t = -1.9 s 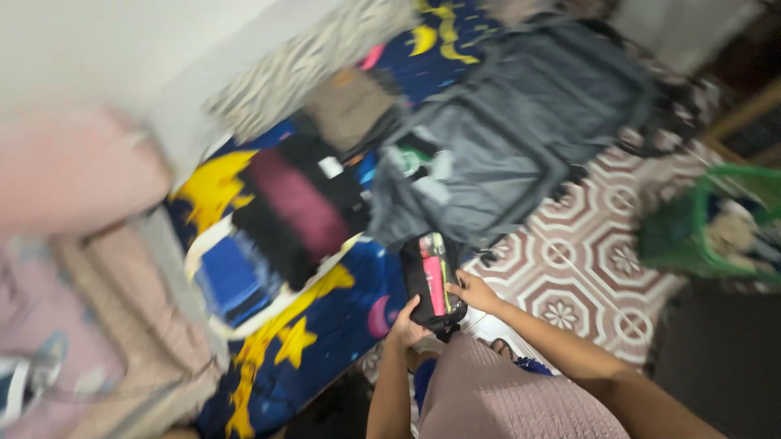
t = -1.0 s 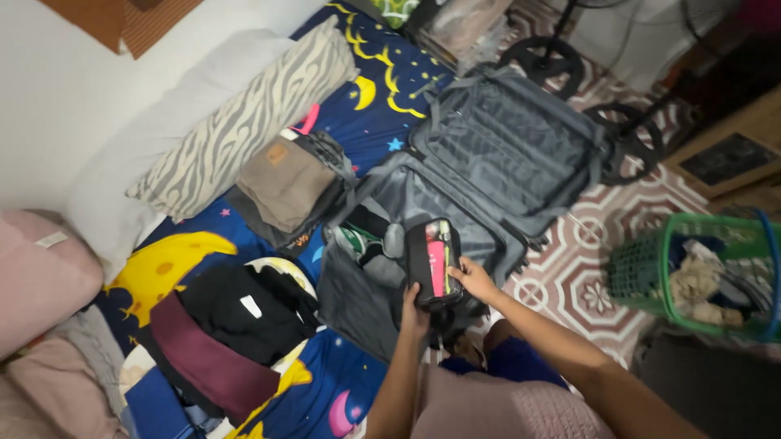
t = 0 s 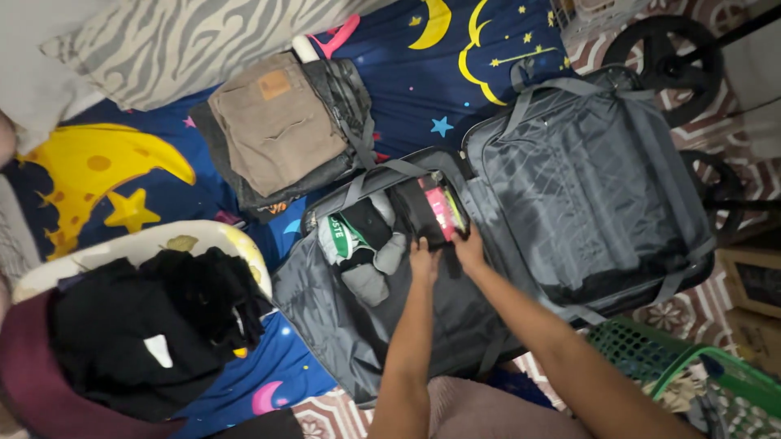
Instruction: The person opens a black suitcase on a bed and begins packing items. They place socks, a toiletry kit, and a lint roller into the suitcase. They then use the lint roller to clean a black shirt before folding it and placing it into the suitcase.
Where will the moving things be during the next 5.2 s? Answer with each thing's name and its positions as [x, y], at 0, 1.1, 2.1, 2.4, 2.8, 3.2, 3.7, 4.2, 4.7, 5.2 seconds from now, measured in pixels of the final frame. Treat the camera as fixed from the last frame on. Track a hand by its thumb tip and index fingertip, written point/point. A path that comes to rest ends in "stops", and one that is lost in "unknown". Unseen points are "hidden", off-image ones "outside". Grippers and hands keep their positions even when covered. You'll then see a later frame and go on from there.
black toiletry pouch with clear window: [432, 211] [430, 215] [424, 187] [419, 198] stops
rolled gray socks with white trim: [390, 254] [390, 254] [390, 254] [390, 254] [390, 254] [399, 244] [367, 245] [412, 249] [394, 249] [394, 249]
rolled gray socks: [366, 284] [366, 284] [366, 284] [366, 284] [366, 284] [366, 284] [366, 284] [367, 285] [360, 268] [373, 269]
left hand: [424, 230]/[419, 223] [391, 221]/[394, 211] [373, 209]/[371, 210] [401, 225]/[389, 198] [401, 224]/[399, 205] [400, 258]/[385, 245] [379, 255]/[350, 248] [406, 256]/[409, 245] [394, 269]/[385, 256] [371, 263]/[354, 265]
right hand: [449, 228]/[460, 210] [449, 217]/[449, 223] [433, 188]/[429, 187] [441, 205]/[442, 203] [439, 199]/[444, 202] [399, 256]/[408, 244] [390, 262]/[388, 244] [380, 298]/[380, 280] [391, 270]/[388, 262] [395, 269]/[392, 254]

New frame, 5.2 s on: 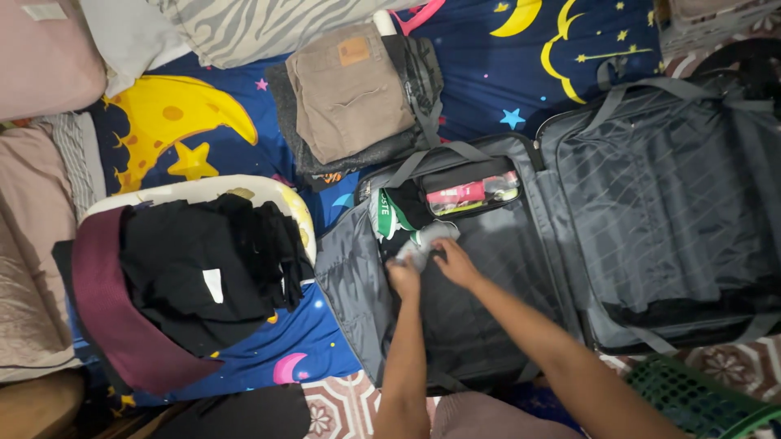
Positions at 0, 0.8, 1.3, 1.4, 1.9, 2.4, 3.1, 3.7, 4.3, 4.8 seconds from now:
pink lint roller: [402, 21] [402, 21] [402, 21] [402, 21] [402, 21] [402, 21] [402, 21] [402, 21] [401, 23] [452, 34]
left hand: [409, 249]/[391, 249] [417, 277]/[397, 264] [334, 323]/[317, 306] [313, 331]/[299, 315] [366, 333]/[365, 311] [416, 258]/[408, 239] [426, 168]/[412, 144] [421, 100]/[413, 91] [431, 38]/[431, 19] [436, 82]/[428, 76]
right hand: [435, 256]/[433, 241] [426, 284]/[401, 269] [335, 325]/[317, 310] [316, 334]/[295, 321] [383, 332]/[364, 303] [460, 242]/[452, 215] [479, 120]/[499, 100] [478, 146]/[486, 99] [488, 141]/[495, 97] [480, 140]/[488, 94]

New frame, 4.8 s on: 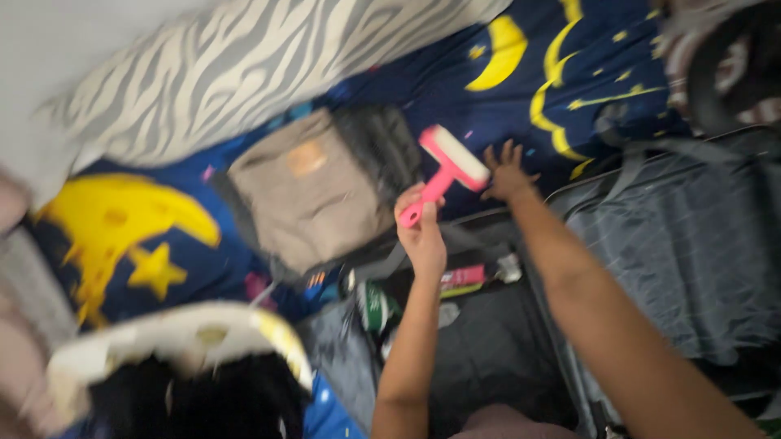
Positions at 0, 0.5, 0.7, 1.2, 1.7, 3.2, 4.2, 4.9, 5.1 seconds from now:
pink lint roller: [444, 171] outside outside outside outside outside outside outside outside
left hand: [432, 204]/[422, 196] outside/[417, 430] outside outside outside outside outside outside outside
right hand: [484, 200]/[489, 150] [474, 380]/[462, 349] outside outside outside outside outside outside outside

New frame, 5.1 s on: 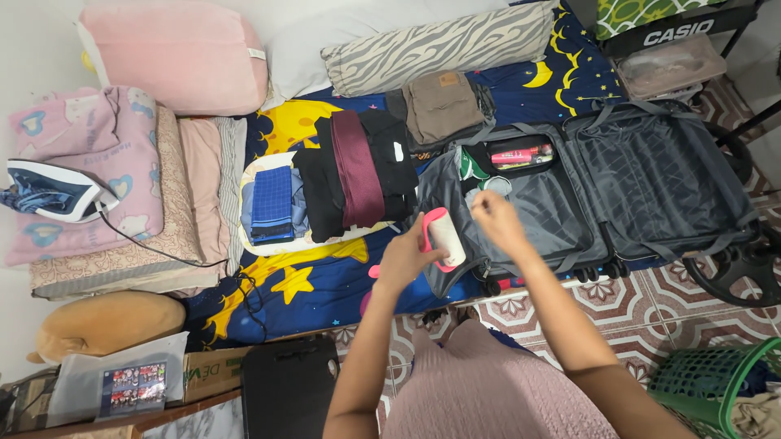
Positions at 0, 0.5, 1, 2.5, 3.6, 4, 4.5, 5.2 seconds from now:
pink lint roller: [437, 241] [441, 233] [434, 248] [437, 240] [436, 224] [445, 231] [441, 233] [407, 224]
white lint sheet strip: hidden hidden hidden hidden hidden hidden [458, 209] [474, 227]
left hand: [446, 255]/[420, 213] [451, 249]/[430, 209] [437, 256]/[422, 249] [442, 239]/[436, 213] [445, 229]/[429, 201] [442, 232]/[438, 209] [432, 244]/[429, 235] [391, 233]/[394, 230]
right hand: [473, 205]/[474, 205] [459, 220]/[460, 216] [502, 198]/[506, 194] [452, 228]/[448, 218] [457, 215]/[462, 210] [473, 201]/[464, 210] [467, 209]/[464, 212] [525, 189]/[526, 201]

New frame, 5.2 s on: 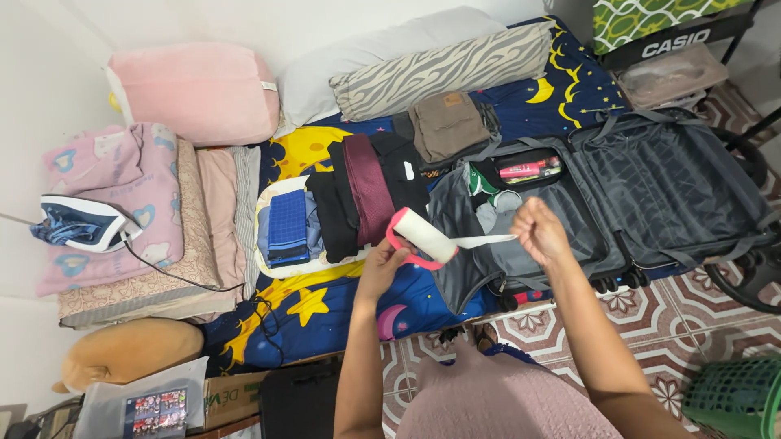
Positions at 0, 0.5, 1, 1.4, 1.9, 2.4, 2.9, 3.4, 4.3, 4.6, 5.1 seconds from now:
pink lint roller: [419, 239] [425, 229] [431, 237] [415, 248] [325, 264] [383, 291] stops
white lint sheet strip: [484, 240] [489, 264] [493, 290] [455, 293] hidden hidden hidden hidden [348, 314] stops
maroon fabric band: [369, 189] [369, 189] [369, 189] [369, 189] [369, 189] [369, 189] [369, 189] [326, 171] [320, 218] stops
black polo shirt: [398, 178] [398, 178] [398, 178] [398, 178] [398, 178] [398, 178] [398, 178] [391, 178] [388, 143] [451, 169] [723, 233]
left hand: [403, 248]/[406, 246] [422, 242]/[415, 235] [436, 252]/[417, 234] [413, 261]/[394, 245] [331, 278]/[323, 269] [373, 292]/[365, 280] [361, 176]/[352, 176] [307, 169]/[310, 156] [350, 124]/[346, 75] [453, 131]/[478, 98] [685, 113]/[687, 92]
right hand: [533, 202]/[535, 213] [448, 246]/[450, 221] [462, 237]/[458, 227] [455, 248]/[452, 244] [409, 233]/[413, 228] [423, 187]/[424, 182] [429, 203]/[434, 193] [425, 184]/[454, 184] [407, 136]/[401, 106] [539, 118]/[568, 61] outside

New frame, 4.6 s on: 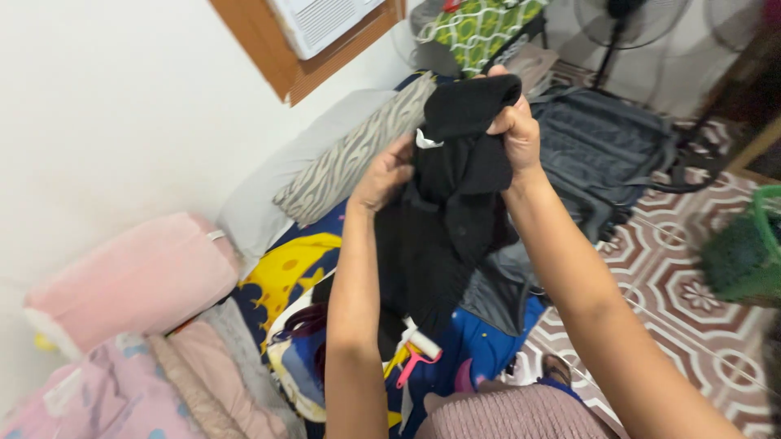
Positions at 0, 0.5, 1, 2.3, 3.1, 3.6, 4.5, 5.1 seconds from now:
pink lint roller: [417, 351] [417, 351] [417, 351] [417, 351] [414, 365] [567, 240] [555, 189] [498, 139]
black polo shirt: [442, 207] [681, 135] [731, 167] [536, 255] [527, 278] [516, 254] [570, 212] [610, 161]
left hand: [415, 177]/[418, 141] [598, 68]/[589, 54] [704, 44]/[698, 23] [516, 321]/[504, 305] [412, 362]/[405, 359] [560, 238]/[547, 241] [576, 190]/[557, 176] [535, 133]/[531, 129]
right hand: [495, 127]/[491, 76] [778, 72]/[775, 49] outside [594, 243]/[594, 233] [576, 235]/[582, 229] [576, 203]/[569, 208] [579, 177]/[572, 182] [608, 99]/[586, 107]

